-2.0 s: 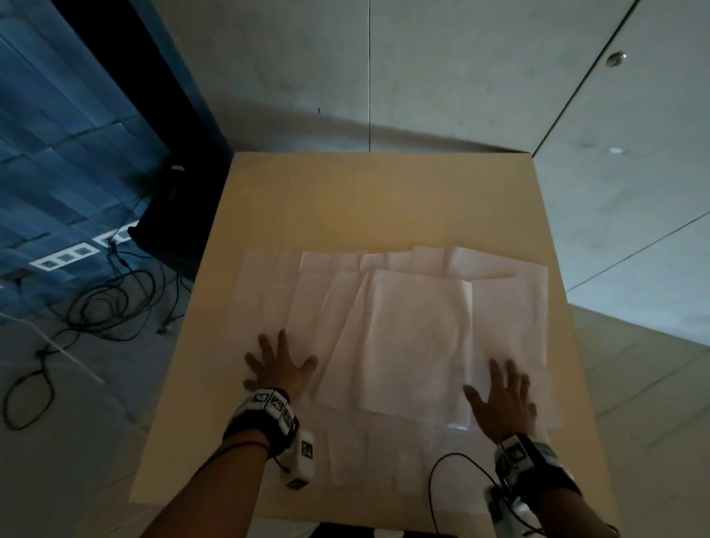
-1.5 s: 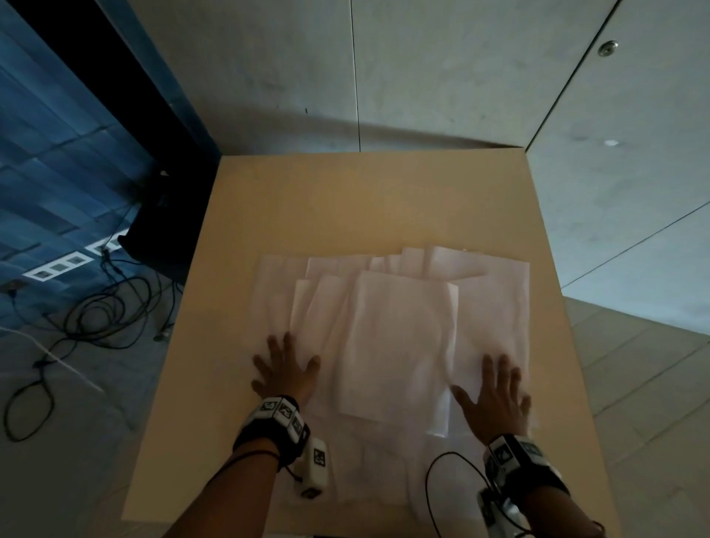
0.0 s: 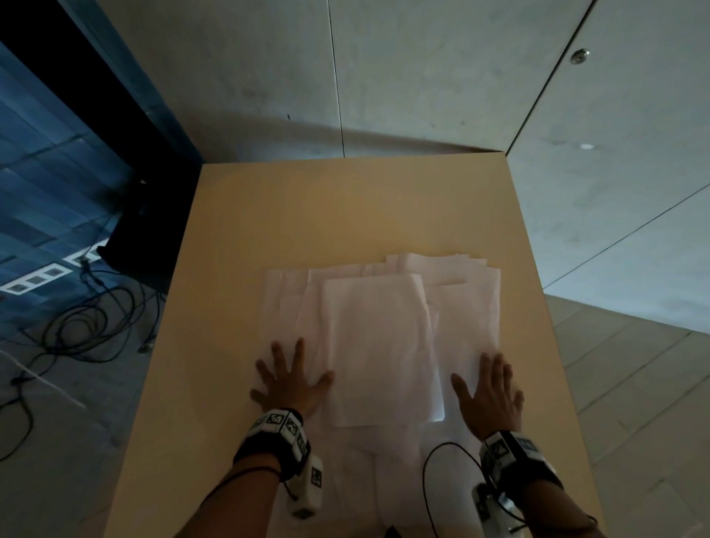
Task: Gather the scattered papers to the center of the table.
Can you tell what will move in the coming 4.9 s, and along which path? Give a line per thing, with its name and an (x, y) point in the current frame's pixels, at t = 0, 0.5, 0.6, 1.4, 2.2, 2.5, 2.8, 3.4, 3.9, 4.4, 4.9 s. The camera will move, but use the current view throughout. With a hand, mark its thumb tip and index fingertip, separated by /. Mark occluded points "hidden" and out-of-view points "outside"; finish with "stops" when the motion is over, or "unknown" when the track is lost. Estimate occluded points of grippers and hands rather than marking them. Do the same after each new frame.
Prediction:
stack of white paper sheets: (383, 383) (396, 388) (396, 389) (404, 395) (404, 393) (404, 394) (404, 395) (409, 397) (420, 398) (427, 405) (421, 390)
left hand: (334, 373)/(301, 341) (351, 375)/(318, 341) (335, 379)/(302, 346) (346, 400)/(323, 361) (359, 388)/(329, 359) (342, 392)/(303, 367) (346, 393)/(308, 367) (358, 413)/(323, 386) (371, 420)/(340, 388) (366, 410)/(332, 382) (380, 362)/(352, 336)
right hand: (455, 375)/(489, 354) (464, 382)/(489, 357) (467, 393)/(492, 362) (477, 404)/(497, 370) (444, 394)/(468, 368) (470, 399)/(503, 377) (470, 399)/(499, 376) (471, 418)/(496, 389) (473, 420)/(492, 390) (483, 414)/(497, 385) (468, 366)/(480, 340)

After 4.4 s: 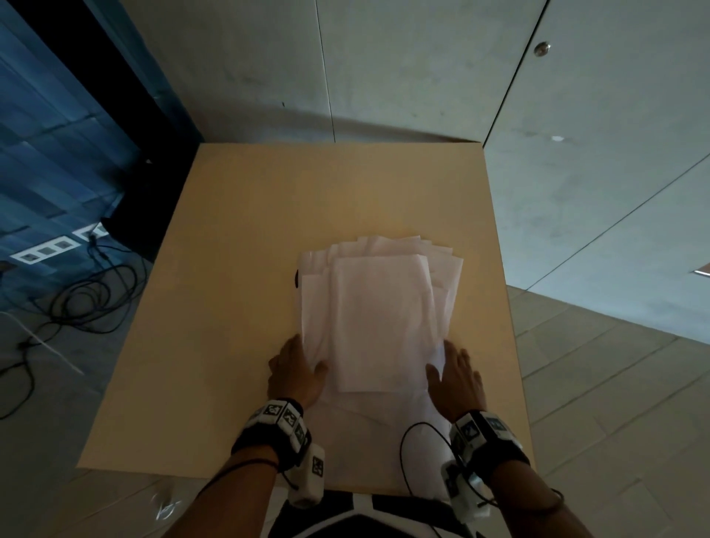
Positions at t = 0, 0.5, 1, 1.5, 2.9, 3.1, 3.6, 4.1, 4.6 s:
stack of white paper sheets: (380, 355) (377, 343) (365, 340) (369, 341) (377, 347) (378, 346) (381, 338) stops
left hand: (324, 358)/(295, 334) (340, 317)/(317, 294) (326, 306)/(305, 284) (295, 328)/(274, 310) (323, 371)/(295, 345) (338, 375)/(310, 345) (334, 344)/(314, 317) (338, 326)/(326, 314) (340, 334)/(326, 322)
right hand: (430, 362)/(447, 339) (420, 320)/(435, 299) (406, 318)/(420, 295) (427, 334)/(441, 314) (432, 366)/(452, 338) (425, 366)/(443, 340) (431, 345)/(448, 326) (421, 325)/(440, 315) (420, 333)/(439, 324)

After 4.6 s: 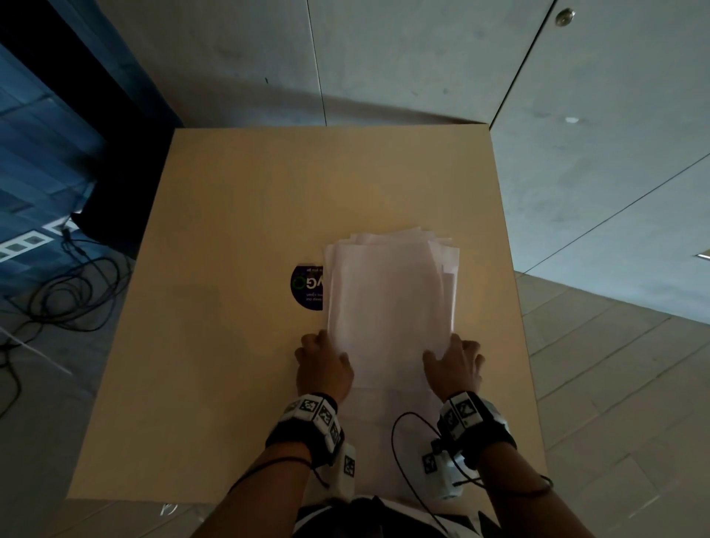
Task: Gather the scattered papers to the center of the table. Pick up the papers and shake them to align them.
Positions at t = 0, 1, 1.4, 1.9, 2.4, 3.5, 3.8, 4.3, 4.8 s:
stack of white paper sheets: (389, 353) (393, 361) (391, 360) (389, 354) (391, 346) (400, 308) (416, 250) (434, 189) (420, 219)
left hand: (343, 353)/(328, 338) (328, 385)/(320, 363) (327, 372)/(314, 355) (336, 360)/(319, 346) (345, 358)/(326, 340) (351, 342)/(335, 306) (346, 302)/(342, 294) (335, 266)/(329, 247) (333, 287)/(328, 268)
right hand: (429, 352)/(448, 341) (457, 370)/(467, 358) (446, 358)/(468, 348) (433, 345)/(461, 340) (419, 331)/(444, 329) (446, 345)/(440, 317) (468, 309)/(467, 280) (469, 278)/(476, 260) (453, 295)/(478, 251)

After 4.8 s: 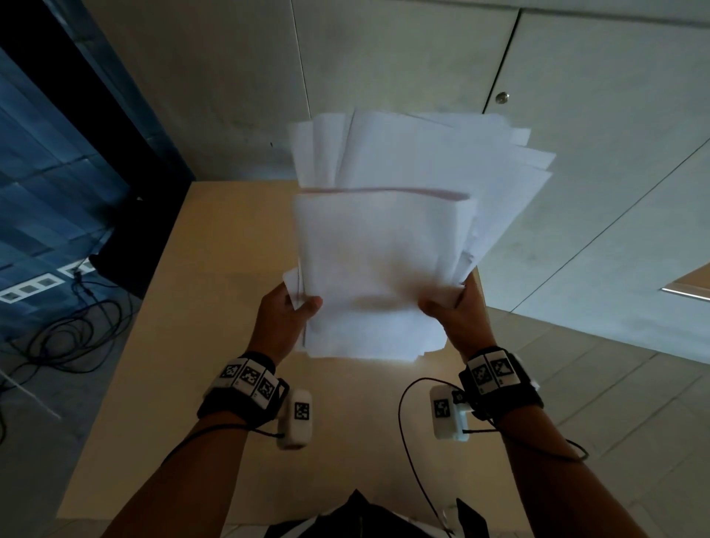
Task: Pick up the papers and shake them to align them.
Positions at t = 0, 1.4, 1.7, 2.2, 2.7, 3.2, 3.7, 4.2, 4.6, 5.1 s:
stack of white paper sheets: (388, 242) (376, 268) (374, 283) (373, 281) (370, 293) (376, 257) (369, 267) (371, 281) (368, 284) (368, 271)
left hand: (319, 299)/(315, 283) (317, 297)/(305, 275) (320, 294)/(306, 271) (319, 291)/(310, 283) (316, 307)/(311, 293) (307, 274)/(300, 257) (308, 284)/(300, 269) (327, 307)/(316, 287) (320, 302)/(303, 278) (307, 293)/(298, 274)
right hand: (418, 304)/(438, 268) (411, 300)/(420, 271) (407, 311)/(418, 281) (412, 302)/(419, 297) (410, 308)/(423, 286) (430, 274)/(435, 276) (423, 285)/(426, 284) (411, 312)/(414, 291) (415, 309)/(423, 292) (426, 295)/(428, 287)

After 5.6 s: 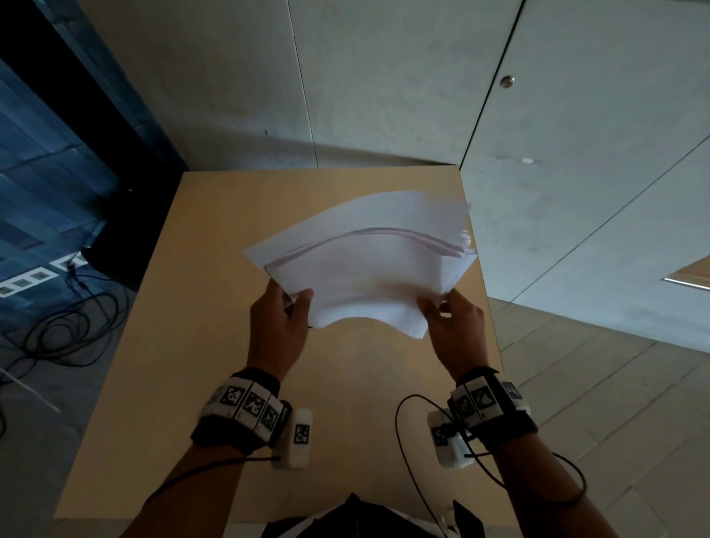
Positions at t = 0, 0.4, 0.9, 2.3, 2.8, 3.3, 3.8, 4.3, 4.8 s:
stack of white paper sheets: (366, 263) (365, 290) (364, 302) (371, 252) (369, 298) (370, 302) (368, 249) (381, 296) (380, 333)
left hand: (306, 294)/(296, 278) (312, 315)/(306, 301) (315, 325)/(302, 300) (300, 280)/(292, 259) (313, 303)/(307, 287) (315, 313)/(303, 289) (294, 276)/(287, 258) (319, 295)/(319, 295) (356, 305)/(377, 288)
right hand: (425, 299)/(425, 296) (416, 320)/(415, 316) (414, 333)/(416, 312) (430, 284)/(429, 279) (418, 310)/(419, 300) (417, 319)/(420, 304) (431, 276)/(433, 276) (421, 326)/(421, 315) (420, 313)/(423, 292)

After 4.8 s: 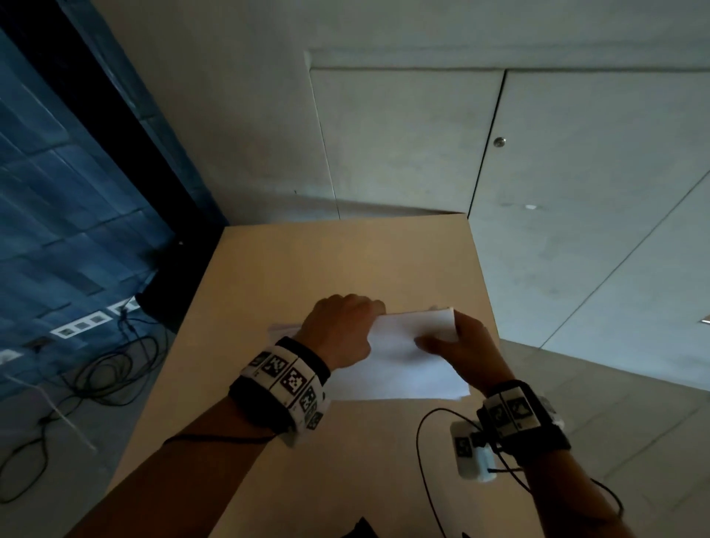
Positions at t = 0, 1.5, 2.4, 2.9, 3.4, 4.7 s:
stack of white paper sheets: (383, 357) (346, 336) (357, 329) (359, 312) (357, 316) (346, 322)
left hand: (361, 330)/(379, 317) (283, 326)/(278, 310) (294, 336)/(286, 323) (284, 332)/(281, 320) (279, 330)/(277, 321) (264, 311)/(264, 298)
right hand: (419, 339)/(422, 321) (409, 333)/(417, 317) (405, 345)/(413, 333) (417, 338)/(419, 332) (419, 339)/(420, 326) (389, 371)/(394, 345)

